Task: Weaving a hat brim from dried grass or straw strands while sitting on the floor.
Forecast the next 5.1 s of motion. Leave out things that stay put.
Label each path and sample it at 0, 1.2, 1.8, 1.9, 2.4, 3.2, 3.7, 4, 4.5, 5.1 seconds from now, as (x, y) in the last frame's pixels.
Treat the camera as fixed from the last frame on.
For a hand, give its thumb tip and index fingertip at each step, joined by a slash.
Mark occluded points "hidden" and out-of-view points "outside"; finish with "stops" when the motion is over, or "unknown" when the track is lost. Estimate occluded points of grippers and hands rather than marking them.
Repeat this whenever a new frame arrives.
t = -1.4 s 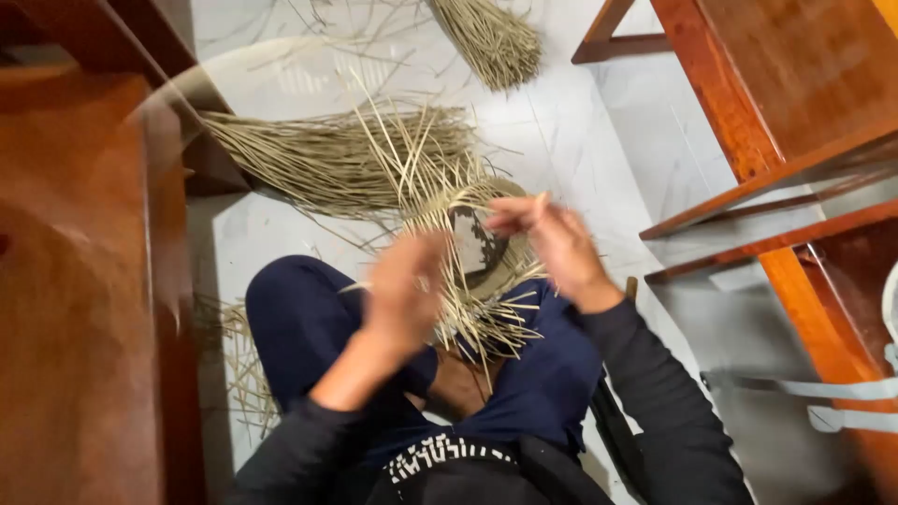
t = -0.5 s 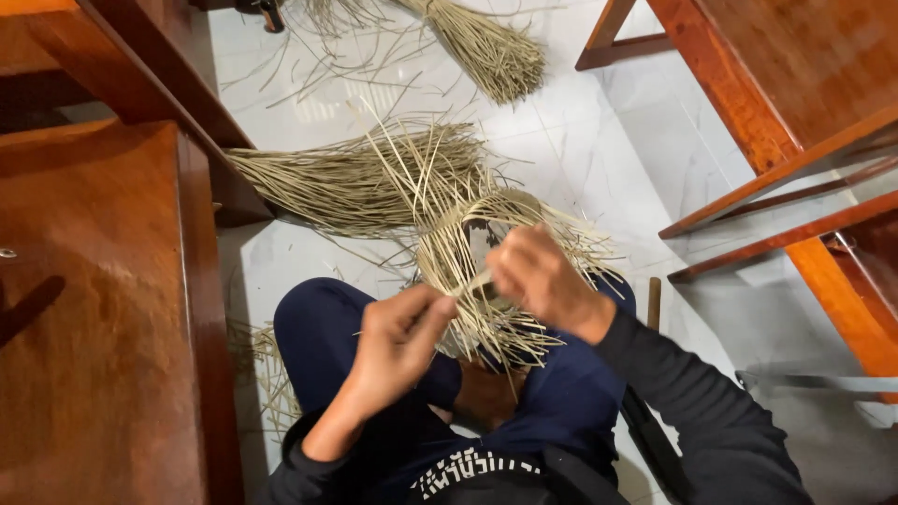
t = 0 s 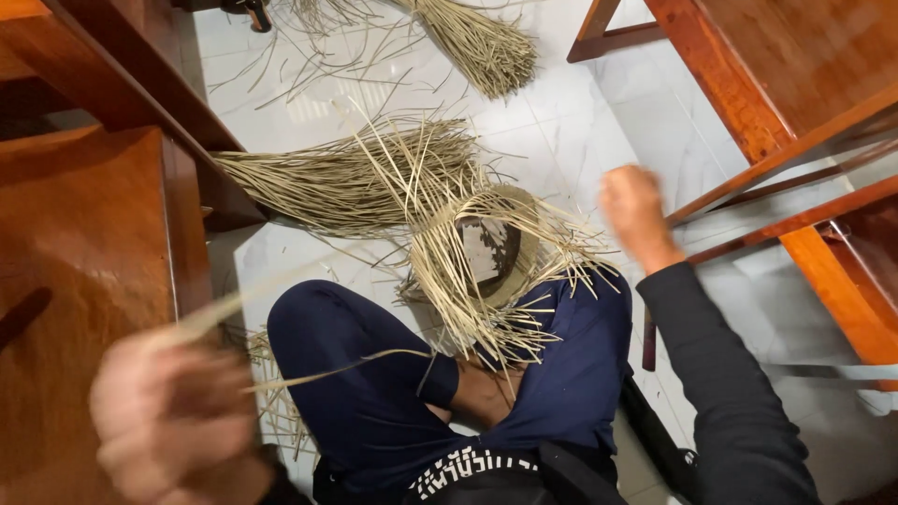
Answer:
single straw strand: (330, 372) hidden (418, 210) (409, 211) (404, 230) (449, 219) (488, 182) (487, 183) (489, 182) (515, 170)
left hand: (206, 425)/(244, 408) (329, 240)/(329, 241) (407, 218)/(403, 218) (383, 220)/(381, 220) (391, 247)/(393, 247) (412, 240)/(414, 236) stops
right hand: (608, 184)/(607, 191) (701, 115)/(712, 127) (436, 205)/(433, 207) (434, 209)/(435, 210) (423, 227)/(421, 226) (483, 202)/(487, 201) (455, 240)/(455, 242) (454, 252)/(459, 252) (471, 273)/(468, 269) (399, 199)/(412, 204)

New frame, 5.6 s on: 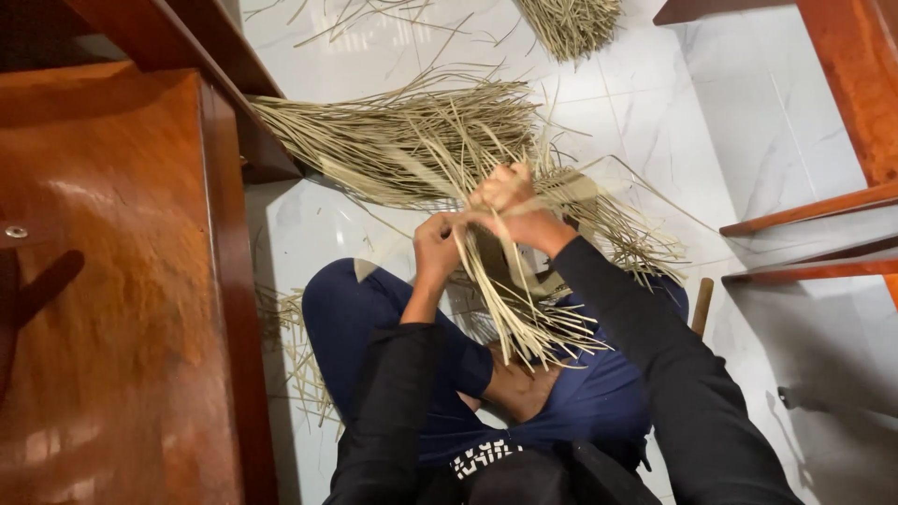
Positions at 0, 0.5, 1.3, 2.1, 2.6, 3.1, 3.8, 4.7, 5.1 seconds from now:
left hand: (457, 223)/(459, 220) (461, 218)/(464, 213) (464, 220)/(467, 219) (473, 218)/(474, 213) (476, 216)/(476, 216) (480, 211)/(473, 220) (492, 211)/(492, 211) (495, 211)/(489, 217) (500, 204)/(499, 202)
right hand: (459, 223)/(482, 217) (468, 208)/(475, 202) (467, 207)/(476, 201) (477, 209)/(489, 204) (474, 213)/(485, 210) (487, 219)/(492, 214) (486, 203)/(496, 204) (502, 220)/(508, 210) (495, 212)/(512, 200)

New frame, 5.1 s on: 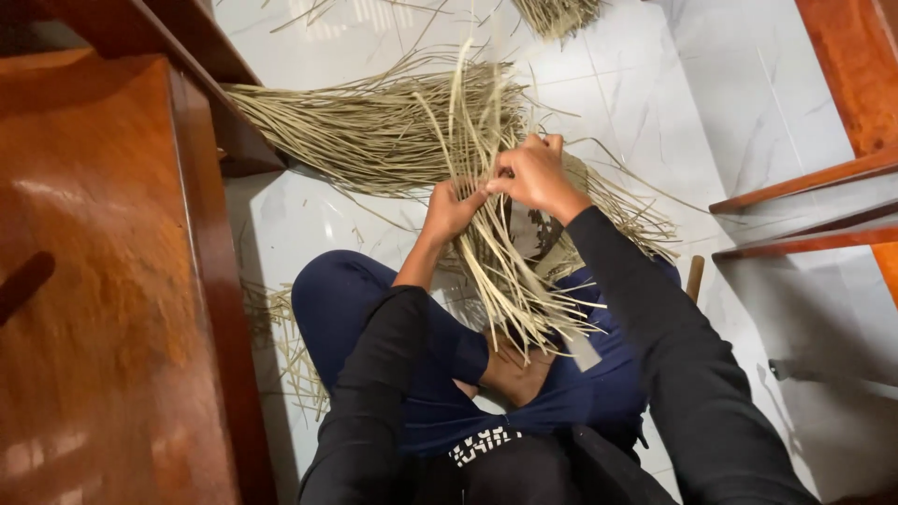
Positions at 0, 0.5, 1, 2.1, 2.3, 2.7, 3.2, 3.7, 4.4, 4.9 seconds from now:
left hand: (490, 186)/(489, 184) (487, 192)/(483, 200) (491, 187)/(486, 175) (492, 191)/(490, 193) (498, 188)/(489, 188) (504, 191)/(500, 183) (504, 188)/(496, 187) (497, 188)/(492, 187) (494, 177)/(490, 188) (458, 200)/(459, 195)
right hand: (485, 195)/(502, 183) (489, 187)/(503, 187) (504, 195)/(502, 181) (495, 204)/(509, 194) (503, 202)/(508, 197) (495, 178)/(514, 163) (506, 236)/(518, 228) (542, 329)/(546, 331) (575, 304)/(588, 317) (470, 192)/(452, 177)

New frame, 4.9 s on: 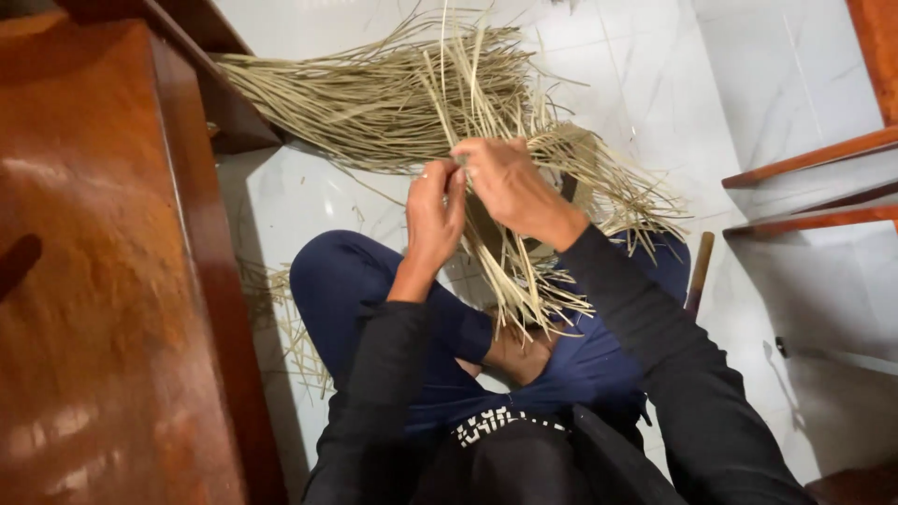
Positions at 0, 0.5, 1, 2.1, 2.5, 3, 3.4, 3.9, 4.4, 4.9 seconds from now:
single straw strand: (457, 163) (459, 166) (521, 137) (457, 181) (483, 171) (479, 175) hidden hidden hidden hidden
left hand: (460, 175)/(461, 171) (459, 174)/(464, 181) (385, 160)/(388, 166) (438, 186)/(440, 181) (461, 186)/(461, 182) stops
right hand: (472, 167)/(453, 151) (471, 173)/(456, 161) (658, 125)/(639, 104) (471, 177)/(475, 177) (503, 158)/(504, 162) (504, 195)/(498, 168) (459, 180)/(470, 167) (460, 175)/(469, 172) (458, 182)/(478, 171) (463, 172)/(472, 161)

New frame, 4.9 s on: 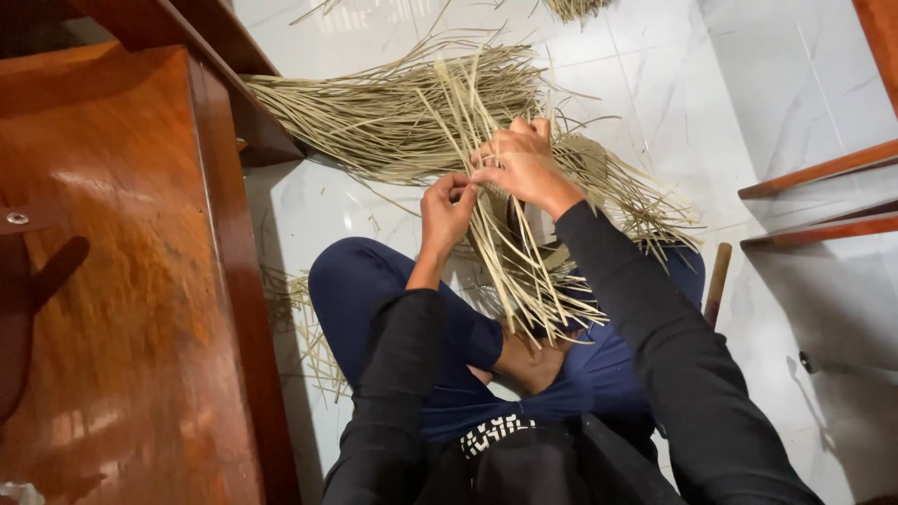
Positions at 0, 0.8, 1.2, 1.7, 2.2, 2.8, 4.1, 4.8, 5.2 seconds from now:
left hand: (473, 187)/(473, 185) (479, 178)/(480, 183) (480, 180)/(481, 185) (486, 179)/(481, 185) (489, 175)/(482, 178) (487, 177)/(488, 177) (486, 154)/(480, 188) (500, 178)/(494, 181) (495, 170)/(491, 170)
right hand: (473, 177)/(482, 166) (493, 189)/(495, 183) (487, 169)/(491, 163) (494, 176)/(498, 183) (492, 186)/(505, 182) (497, 183)/(507, 178) (515, 173)/(518, 160) (513, 209)/(516, 205) (517, 234)/(521, 229)

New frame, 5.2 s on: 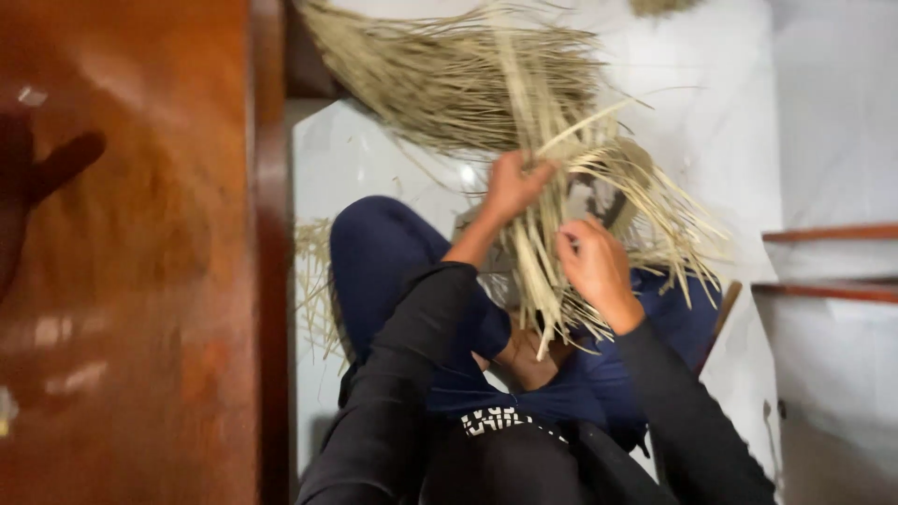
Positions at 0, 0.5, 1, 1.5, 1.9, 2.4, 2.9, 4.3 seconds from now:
left hand: (548, 164)/(541, 162) (551, 162)/(527, 183) (551, 161)/(524, 187) (548, 163)/(529, 185) (557, 155)/(531, 182) (533, 137)/(517, 175) (462, 150)/(461, 151) (574, 287)/(572, 297)
right hand: (557, 236)/(561, 232) (541, 361)/(541, 362) (514, 368)/(517, 375) (550, 343)/(554, 362) (439, 345)/(425, 343) (452, 215)/(442, 182) (495, 232)/(489, 228) (573, 239)/(540, 260)

